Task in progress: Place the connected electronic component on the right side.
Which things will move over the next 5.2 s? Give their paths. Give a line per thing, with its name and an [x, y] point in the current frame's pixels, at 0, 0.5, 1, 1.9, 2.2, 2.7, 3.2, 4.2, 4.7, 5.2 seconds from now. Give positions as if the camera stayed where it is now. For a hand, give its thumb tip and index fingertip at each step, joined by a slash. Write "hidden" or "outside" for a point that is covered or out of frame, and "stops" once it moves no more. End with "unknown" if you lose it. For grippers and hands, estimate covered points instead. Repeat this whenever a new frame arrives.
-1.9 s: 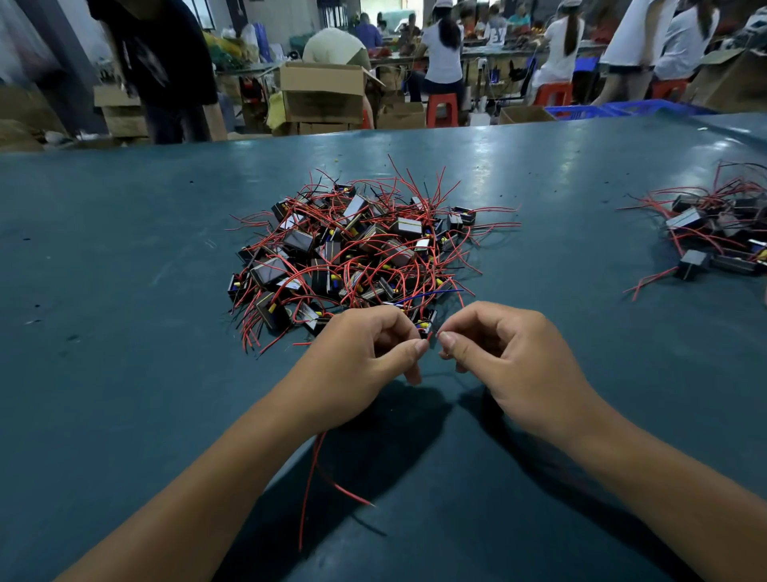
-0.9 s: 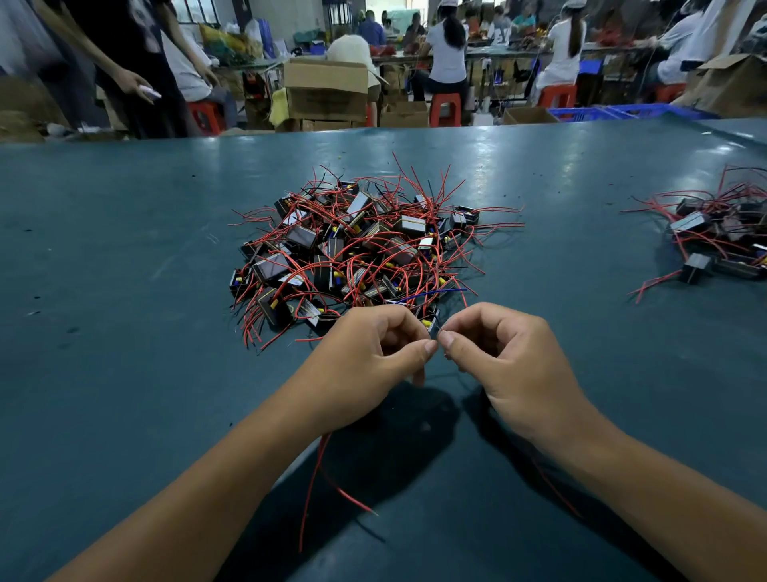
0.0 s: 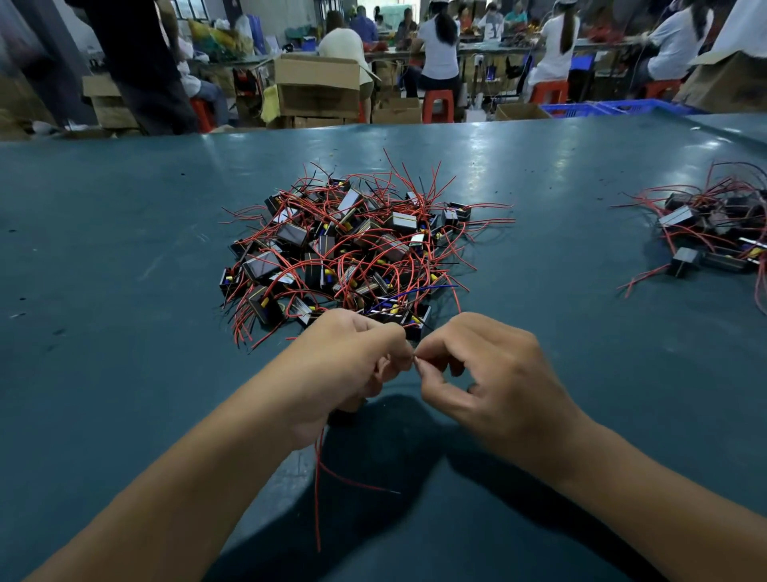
black electronic module with red wires: [350, 404] [354, 402] [365, 403] [366, 404] [358, 403] [374, 402] [366, 399] hidden hidden [359, 385]
black electronic module with red wires: hidden [488, 352] [489, 351] [490, 349] [481, 356] [482, 352] [491, 348] [487, 353] [498, 366] [508, 378]
left hand: [407, 349]/[397, 374] [424, 350]/[428, 343] [426, 337]/[418, 345] [424, 332]/[424, 326] [424, 330]/[420, 324] [419, 330]/[413, 360] [422, 330]/[421, 321] [422, 325]/[425, 358] [425, 349]/[417, 352] [397, 325]/[395, 324]
right hand: [423, 355]/[428, 359] [435, 347]/[436, 350] [437, 343]/[433, 341] [439, 339]/[438, 343] [434, 345]/[431, 350] [434, 342]/[433, 346] [440, 338]/[439, 342] [437, 342]/[435, 346] [438, 330]/[441, 335] [464, 305]/[468, 316]

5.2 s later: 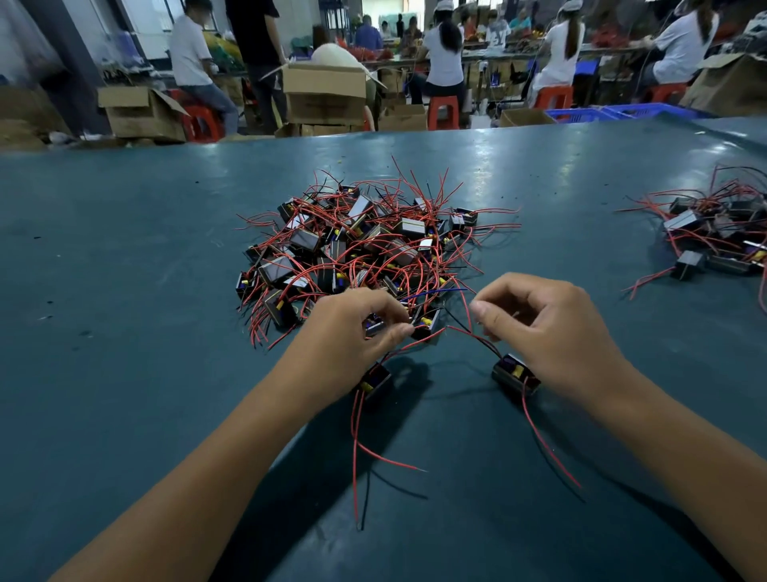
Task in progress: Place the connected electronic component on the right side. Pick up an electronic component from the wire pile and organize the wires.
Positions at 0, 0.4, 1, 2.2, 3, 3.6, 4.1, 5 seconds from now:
black electronic module with red wires: [374, 380] [369, 383] [380, 365] [427, 351] [615, 308] [763, 273] stops
black electronic module with red wires: [515, 374] [515, 377] [509, 365] [440, 348] [621, 294] [764, 252] stops
black electronic module with red and black wires: [427, 324] [427, 324] [427, 324] [427, 324] [427, 324] [430, 313] [446, 340] [452, 370]
left hand: [408, 325]/[406, 324] [399, 333]/[397, 340] [390, 379]/[372, 361] [446, 373]/[425, 342] [431, 352]/[434, 346] [384, 323]/[385, 300] [418, 311]/[419, 311] [386, 350]/[376, 357]
right hand: [473, 306]/[477, 316] [463, 321]/[477, 334] [485, 378]/[508, 348] [440, 345]/[442, 332] [650, 213]/[707, 162] [407, 324]/[436, 297] [436, 374]/[446, 324] [458, 373]/[452, 325]

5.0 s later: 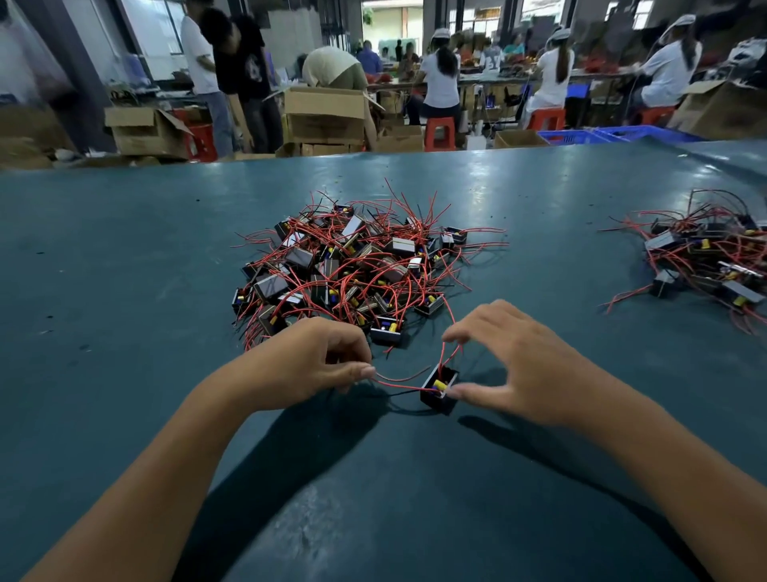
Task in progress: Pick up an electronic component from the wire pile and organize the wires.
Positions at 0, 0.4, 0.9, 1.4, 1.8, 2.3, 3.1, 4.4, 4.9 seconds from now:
black electronic module with red and black wires: [440, 389] [449, 387] [479, 389] [479, 390] [475, 394] [478, 372] [492, 383] [499, 382] [499, 382]
black electronic module with blue and red wires: hidden hidden hidden hidden hidden [366, 351] [366, 357] [398, 333] [433, 365]
left hand: [376, 369]/[366, 375] [380, 354]/[391, 345] [390, 381]/[401, 380] [386, 385]/[397, 372] [385, 358]/[396, 360] [403, 353]/[405, 347] [390, 360]/[398, 360] [401, 355]/[403, 330] [440, 382]/[434, 351]
right hand: [447, 391]/[441, 344] [447, 395]/[458, 370] [476, 399]/[490, 372] [479, 401]/[492, 376] [449, 422]/[445, 378] [459, 392]/[447, 364] [475, 404]/[466, 383] [467, 360]/[467, 334] [433, 353]/[407, 375]

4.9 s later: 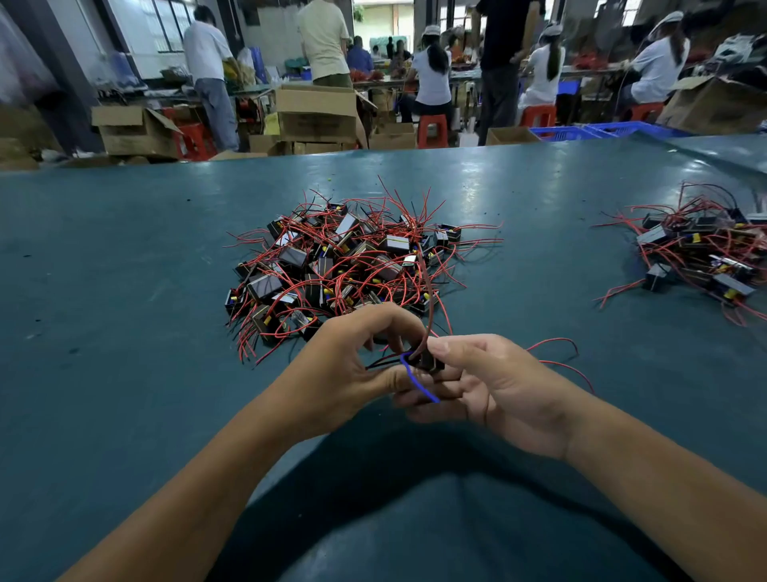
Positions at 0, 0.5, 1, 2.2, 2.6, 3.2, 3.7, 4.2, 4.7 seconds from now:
black electronic module with blue and red wires: [423, 356] [432, 363] [403, 327] [407, 348] [396, 345] [392, 387] [396, 392] [386, 388] [383, 405]
left hand: [430, 373]/[424, 343] [427, 369]/[434, 336] [411, 347]/[414, 314] [405, 345]/[410, 343] [393, 341]/[405, 336] [354, 364]/[338, 373] [412, 382]/[419, 367] [405, 376]/[407, 374] [408, 370]/[408, 366]
right hand: [423, 345]/[398, 367] [427, 350]/[409, 361] [433, 331]/[421, 339] [418, 364]/[416, 332] [443, 333]/[439, 327] [444, 361]/[438, 363] [440, 362]/[442, 354] [449, 369]/[448, 368] [444, 361]/[440, 357]

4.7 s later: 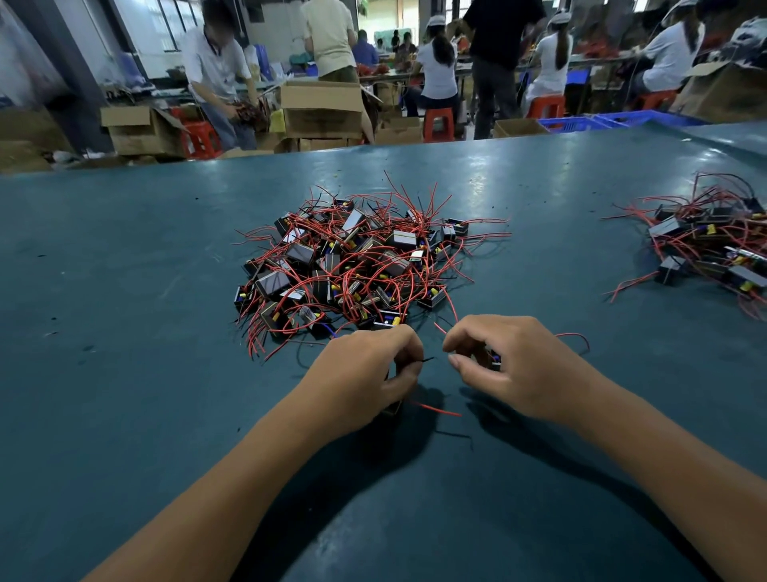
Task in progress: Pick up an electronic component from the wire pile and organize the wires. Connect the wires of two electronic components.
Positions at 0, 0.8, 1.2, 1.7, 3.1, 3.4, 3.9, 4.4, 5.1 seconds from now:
black electronic module with blue and red wires: [391, 401] [392, 406] [390, 410] [391, 406] [379, 389] [387, 377] [385, 371] [383, 394] [375, 388]
left hand: [416, 366]/[416, 362] [420, 368]/[424, 365] [423, 373]/[425, 372] [419, 371]/[425, 369] [403, 350]/[414, 333] [427, 371]/[427, 366] [433, 365]/[431, 365] [414, 356]/[418, 346] [406, 359]/[406, 353]
right hand: [451, 357]/[447, 353] [448, 366]/[447, 364] [453, 372]/[452, 367] [451, 374]/[451, 373] [448, 378]/[452, 380] [450, 373]/[450, 374] [500, 300]/[499, 304] [478, 331]/[468, 325] [464, 350]/[468, 352]

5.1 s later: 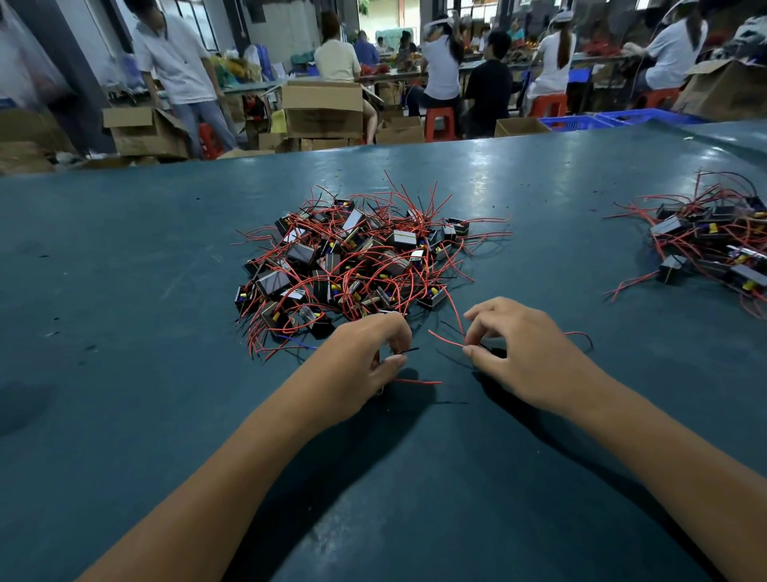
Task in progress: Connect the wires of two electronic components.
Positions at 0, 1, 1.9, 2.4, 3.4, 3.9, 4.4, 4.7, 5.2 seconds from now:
black electronic module with red and black wires: [495, 359] [485, 352] [473, 350] [474, 349] [472, 361] [476, 361] stops
black electronic module with blue and red wires: [378, 388] [384, 360] hidden hidden [386, 399] [379, 394] stops
left hand: [408, 358]/[408, 353] [412, 348]/[414, 349] [418, 343]/[420, 352] [426, 346]/[426, 354] [421, 341]/[409, 368] [425, 360]/[426, 347] [431, 359]/[417, 356] [428, 358]/[419, 357] [427, 349]/[417, 374]
right hand: [466, 349]/[470, 351] [458, 338]/[448, 337] [432, 340]/[428, 347] [430, 336]/[430, 344] [430, 356]/[435, 361] [437, 355]/[439, 358] [434, 360]/[434, 361] stops

